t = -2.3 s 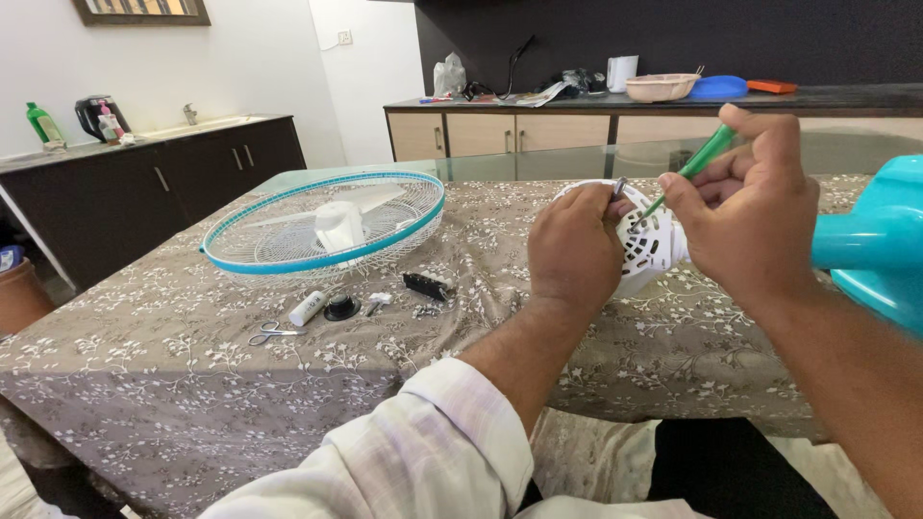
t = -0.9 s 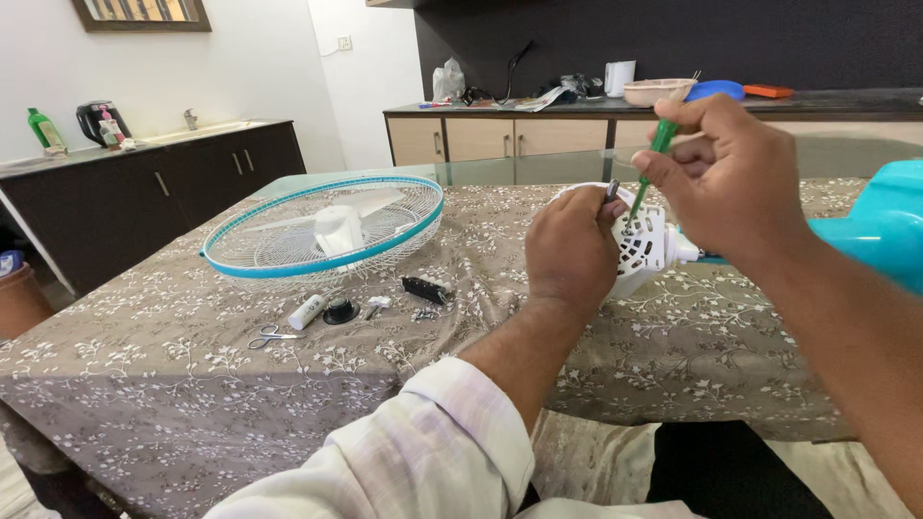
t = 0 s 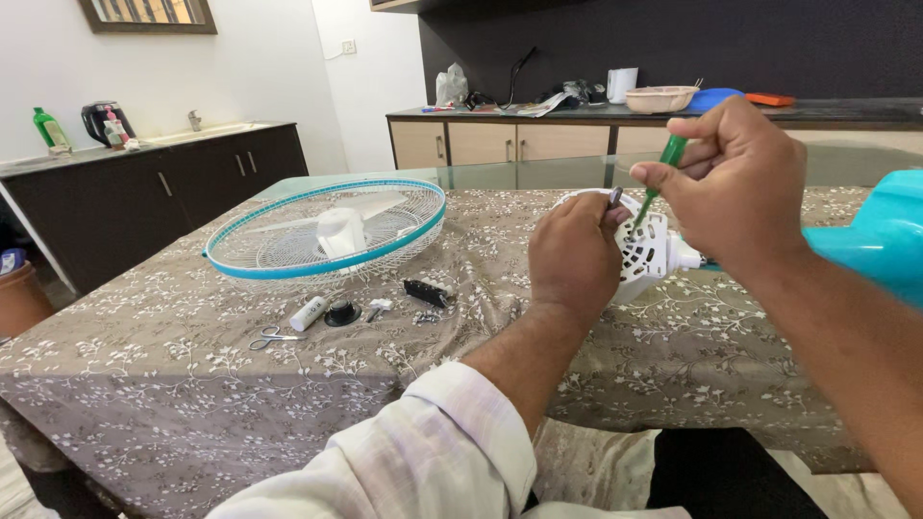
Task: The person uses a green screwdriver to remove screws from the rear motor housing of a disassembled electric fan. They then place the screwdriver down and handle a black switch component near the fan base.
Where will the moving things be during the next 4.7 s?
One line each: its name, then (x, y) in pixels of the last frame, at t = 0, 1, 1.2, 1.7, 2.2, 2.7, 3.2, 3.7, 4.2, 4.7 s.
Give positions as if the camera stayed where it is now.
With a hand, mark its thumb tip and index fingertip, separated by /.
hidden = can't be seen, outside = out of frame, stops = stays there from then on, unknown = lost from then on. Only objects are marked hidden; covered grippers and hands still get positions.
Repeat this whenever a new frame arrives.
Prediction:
green screwdriver: (662, 173) (662, 178) (664, 172) (665, 173) (667, 172) (665, 171) (670, 170) (682, 176) (793, 244) (764, 307)
teal fan body with white motor housing: (825, 244) (818, 251) (821, 246) (818, 251) (814, 251) (806, 249) (823, 249) (817, 256) (762, 247) (794, 253)
left hand: (618, 206)/(610, 215) (622, 206)/(611, 217) (619, 206)/(611, 222) (623, 200)/(615, 206) (622, 197)/(615, 206) (621, 198)/(613, 205) (621, 198)/(613, 208) (626, 199)/(617, 205) (627, 199)/(615, 204) (628, 202)/(613, 183)
right hand: (649, 171)/(683, 146) (634, 180)/(677, 148) (642, 176)/(677, 137) (641, 169)/(686, 133) (640, 159)/(687, 132) (636, 162)/(688, 130) (649, 168)/(698, 132) (657, 171)/(707, 141) (790, 237)/(814, 210) (731, 308)/(724, 309)

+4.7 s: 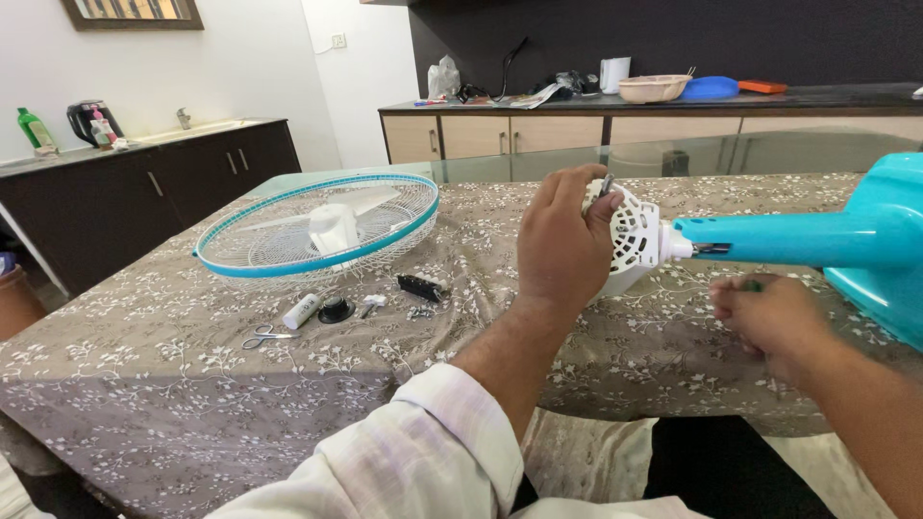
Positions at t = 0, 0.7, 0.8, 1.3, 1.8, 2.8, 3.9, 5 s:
green screwdriver: (753, 293) (723, 297) (733, 296) (781, 328) (790, 322) (795, 326) (755, 279) (654, 257)
teal fan body with white motor housing: (779, 238) (766, 244) (767, 243) (765, 244) (749, 242) (743, 238) (745, 230) (750, 230)
left hand: (615, 191)/(599, 172) (596, 258)/(601, 199) (595, 264)/(600, 216) (586, 288)/(589, 269) (571, 316)/(578, 301) (568, 289)/(597, 315) (589, 255)/(597, 263) (591, 245)/(601, 256)
right hand: (720, 295)/(714, 296) (687, 302)/(707, 302) (697, 297)/(713, 312) (732, 290)/(730, 301) (730, 293)/(753, 305) (756, 284)/(743, 282) (730, 286)/(717, 282) (609, 256)/(625, 254)

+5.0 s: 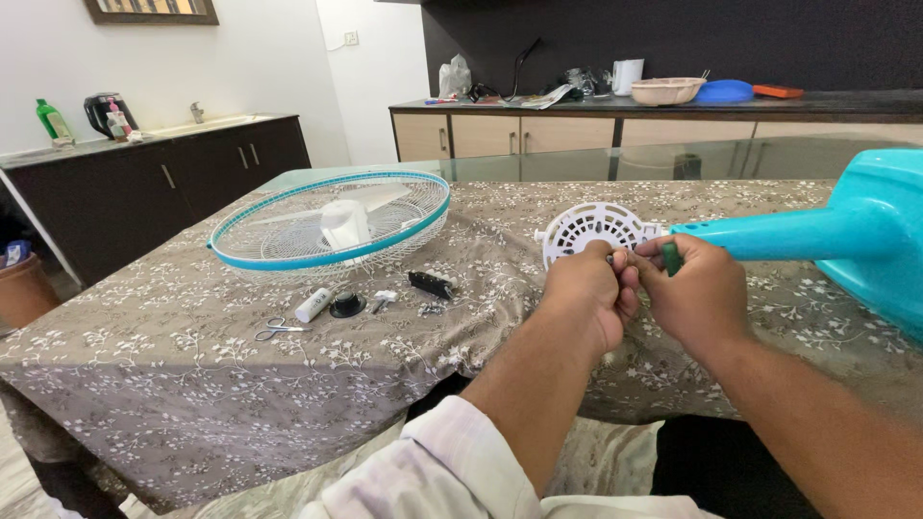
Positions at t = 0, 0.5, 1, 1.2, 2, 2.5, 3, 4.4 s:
green screwdriver: (672, 259) (672, 247) (695, 282) (679, 268) (660, 310) (657, 306) (648, 296) (655, 305)
left hand: (608, 247)/(618, 257) (610, 253)/(622, 260) (613, 259)/(626, 265) (611, 259)/(623, 266) (606, 261)/(621, 269) (606, 263)/(621, 270) (613, 269)/(627, 279) (618, 279)/(630, 294)
right hand: (626, 257)/(642, 256) (625, 256)/(638, 257) (708, 227)/(693, 262) (710, 250)/(696, 265) (669, 297)/(649, 308) (664, 291)/(644, 310) (657, 289)/(653, 302) (646, 294)/(634, 291)

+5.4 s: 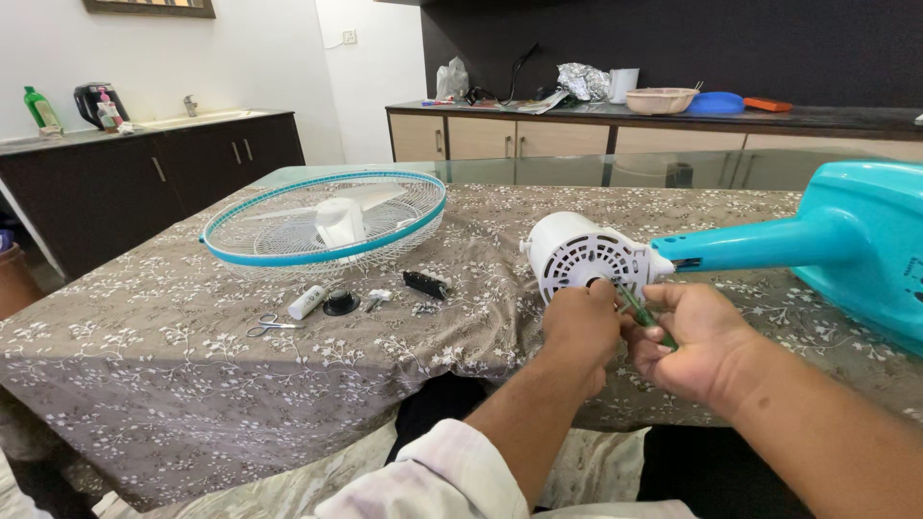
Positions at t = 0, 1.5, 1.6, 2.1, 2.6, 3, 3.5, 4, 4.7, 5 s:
green screwdriver: (645, 316) (649, 324) (643, 322) (666, 300) (713, 293) (710, 300) (728, 295) (660, 255) (641, 259) (632, 259)
left hand: (602, 286)/(618, 317) (602, 286)/(610, 313) (601, 289)/(611, 317) (602, 291)/(612, 316) (604, 295)/(620, 314) (602, 294)/(618, 315) (601, 290)/(618, 311) (607, 292)/(624, 320) (618, 299)/(631, 333) (618, 300)/(626, 335)
right hand: (652, 299)/(634, 304) (629, 304)/(624, 310) (629, 300)/(628, 308) (650, 297)/(658, 330) (693, 326)/(713, 335) (681, 316)/(703, 336) (708, 311)/(723, 313) (623, 272)/(627, 260) (606, 272)/(606, 269) (599, 274)/(603, 271)

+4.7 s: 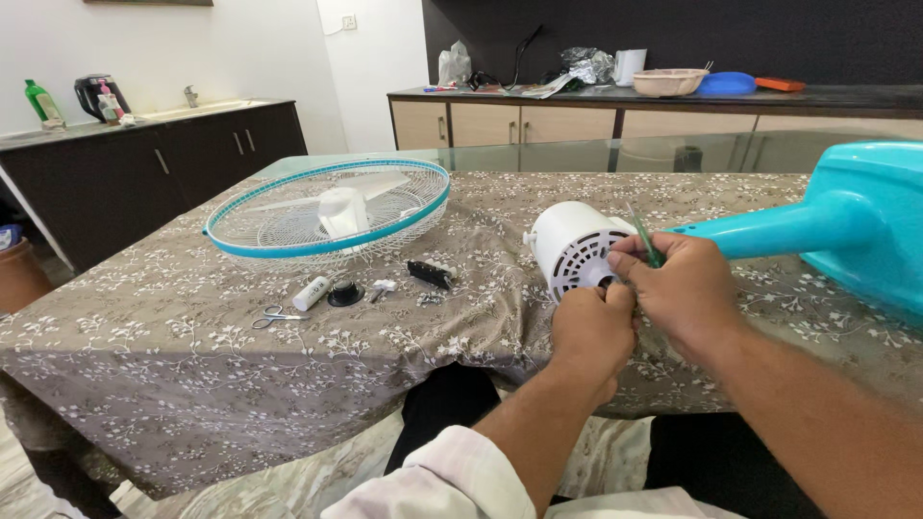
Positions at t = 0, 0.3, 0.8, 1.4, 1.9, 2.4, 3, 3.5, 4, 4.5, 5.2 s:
green screwdriver: (648, 245) (639, 245) (624, 248) (627, 243) (633, 242) (633, 244) (630, 244) (624, 235) (625, 241) stops

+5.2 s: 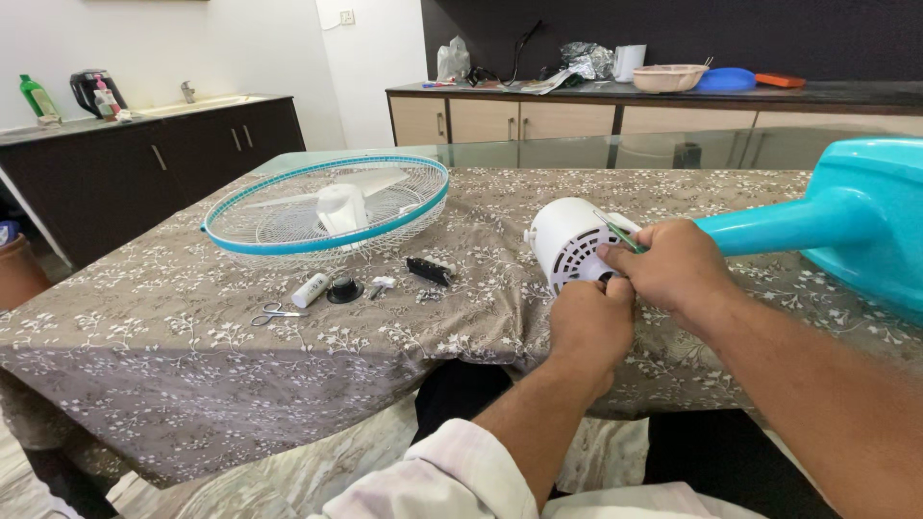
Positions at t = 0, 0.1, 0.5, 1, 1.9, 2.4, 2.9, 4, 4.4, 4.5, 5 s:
green screwdriver: (625, 236) (626, 237) (624, 235) (625, 235) (635, 234) (617, 236) (669, 221) (626, 221) (617, 226) stops
right hand: (599, 254)/(620, 261) (600, 260)/(623, 264) (596, 265)/(619, 266) (596, 267)/(615, 264) (599, 254)/(612, 258) (601, 266)/(622, 266) (642, 240)/(640, 243) (603, 247)/(603, 236) (598, 251)/(599, 243) (596, 251)/(597, 243) (595, 248)/(606, 251)

